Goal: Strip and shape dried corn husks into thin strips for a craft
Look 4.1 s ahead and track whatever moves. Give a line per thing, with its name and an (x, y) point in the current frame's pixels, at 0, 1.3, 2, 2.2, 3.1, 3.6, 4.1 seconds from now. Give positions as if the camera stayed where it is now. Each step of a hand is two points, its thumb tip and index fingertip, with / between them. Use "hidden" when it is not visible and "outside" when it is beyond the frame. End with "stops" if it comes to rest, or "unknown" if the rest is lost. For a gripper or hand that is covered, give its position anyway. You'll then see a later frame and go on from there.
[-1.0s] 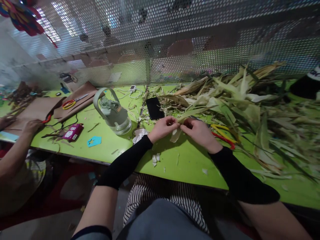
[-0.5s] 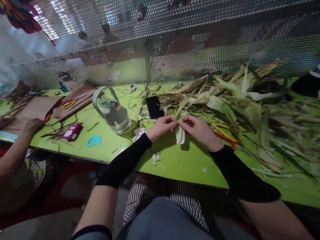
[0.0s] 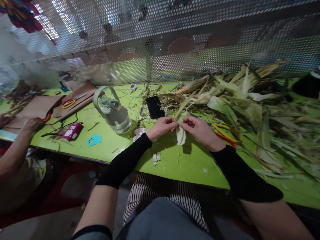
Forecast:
bunch of split pale green corn husk: (179, 123) (180, 122) (181, 122) (182, 121) (180, 122) (178, 121) (172, 113)
left hand: (179, 124)/(174, 126) (177, 127)/(176, 128) (180, 128)/(176, 128) (179, 126)/(175, 127) (179, 123)/(178, 123) (173, 119)/(173, 122) (173, 113)/(171, 115)

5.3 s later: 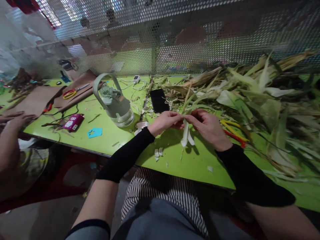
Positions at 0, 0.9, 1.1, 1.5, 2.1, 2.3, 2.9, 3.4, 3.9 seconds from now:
bunch of split pale green corn husk: (185, 121) (182, 114) (180, 110) (179, 111) (177, 108) (176, 108) (175, 108) (175, 107) (173, 105)
left hand: (184, 116)/(184, 120) (181, 108)/(180, 111) (180, 107)/(179, 110) (180, 107)/(182, 107) (172, 100)/(178, 101) (171, 99)/(178, 94) (167, 96)/(175, 97) (172, 99)/(175, 89) (170, 96)/(177, 94)
right hand: (183, 116)/(184, 119) (183, 114)/(179, 124) (182, 114)/(180, 121) (182, 113)/(182, 122) (186, 110)/(183, 121) (185, 111)/(183, 122) (185, 112)/(185, 124) (183, 113)/(186, 125) (181, 114)/(182, 125)

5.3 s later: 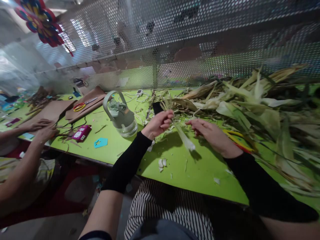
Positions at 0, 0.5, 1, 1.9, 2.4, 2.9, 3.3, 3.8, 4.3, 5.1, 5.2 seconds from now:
bunch of split pale green corn husk: (177, 127) (189, 152) (194, 147) (192, 141) (170, 122) (170, 129) stops
thin string-like corn husk strip: hidden hidden hidden hidden hidden hidden (188, 117) (198, 113) hidden hidden hidden
left hand: (172, 113)/(172, 114) (196, 135)/(193, 140) (193, 131)/(193, 134) (189, 124)/(189, 132) (171, 106)/(171, 114) (178, 113)/(177, 120) (177, 115)/(179, 119) (178, 115)/(180, 122) stops
right hand: (187, 121)/(185, 127) (192, 127)/(191, 131) (194, 123)/(194, 126) (204, 114)/(206, 119) (218, 128)/(221, 129) (204, 133)/(207, 135) (184, 119)/(190, 122) (205, 114)/(207, 115) (216, 131)/(219, 135) (218, 131)/(220, 132) (212, 126)/(211, 128)

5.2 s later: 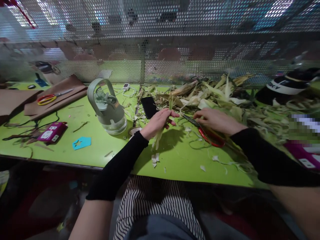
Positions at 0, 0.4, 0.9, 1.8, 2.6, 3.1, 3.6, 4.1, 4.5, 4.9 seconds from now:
bunch of split pale green corn husk: (163, 125) (162, 125) (164, 128) (172, 127) (170, 131) (168, 129) (167, 127) (170, 131) (172, 135) (174, 129)
thin string-like corn husk strip: hidden (187, 115) (180, 117) (184, 116) (184, 121) (189, 114) (197, 104) (180, 120) (183, 122) (185, 120)
left hand: (171, 110)/(174, 116) (169, 110)/(172, 115) (174, 113)/(176, 119) (181, 114)/(182, 122) (179, 119)/(178, 126) unknown
right hand: (197, 119)/(196, 121) (190, 116)/(194, 119) (179, 117)/(183, 119) (185, 115)/(187, 118) (185, 120)/(191, 126) (194, 114)/(198, 118) (213, 94)/(215, 100) (181, 117)/(185, 122) (184, 117)/(189, 121) (185, 120)/(186, 124)

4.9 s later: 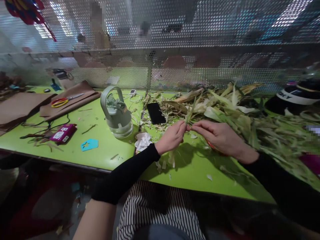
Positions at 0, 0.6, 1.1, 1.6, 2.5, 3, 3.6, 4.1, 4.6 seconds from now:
bunch of split pale green corn husk: (179, 135) (189, 138) (176, 135) (183, 145) (178, 140) (179, 140) (178, 139) (177, 148) (178, 156)
thin string-like corn husk strip: (190, 127) (200, 132) (188, 132) (198, 135) (185, 128) (183, 126) (186, 127) (190, 127) (189, 134)
left hand: (187, 123)/(187, 131) (195, 135)/(192, 142) (184, 125)/(183, 132) (199, 144)/(193, 148) (183, 124)/(185, 128) (182, 123)/(188, 126) (185, 128)/(185, 127) (188, 129)/(183, 136) (189, 143)/(184, 146)
right hand: (191, 127)/(191, 132) (197, 131)/(200, 138) (191, 128)/(193, 137) (189, 129)/(199, 134) (188, 126)/(193, 128) (183, 129)/(182, 130) (187, 127)/(189, 130) (194, 124)/(195, 128) (189, 129)/(188, 130)

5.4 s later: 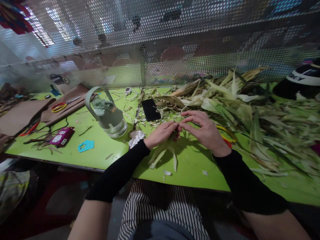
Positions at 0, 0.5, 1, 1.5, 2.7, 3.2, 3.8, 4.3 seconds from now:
bunch of split pale green corn husk: (169, 144) (175, 145) (169, 143) (168, 143) (178, 148) (169, 142) stops
left hand: (179, 122)/(179, 130) (181, 125)/(181, 129) (176, 122)/(177, 125) (176, 124)/(179, 122) (179, 118)/(176, 125) (176, 114)/(171, 123) (182, 127)/(179, 128) (180, 122)/(175, 121)
right hand: (179, 124)/(181, 125) (179, 123)/(174, 122) (178, 123)/(178, 124) (178, 123)/(178, 124) (184, 118)/(186, 126) (180, 122)/(183, 129) (181, 122)/(179, 124) (180, 122)/(179, 123)

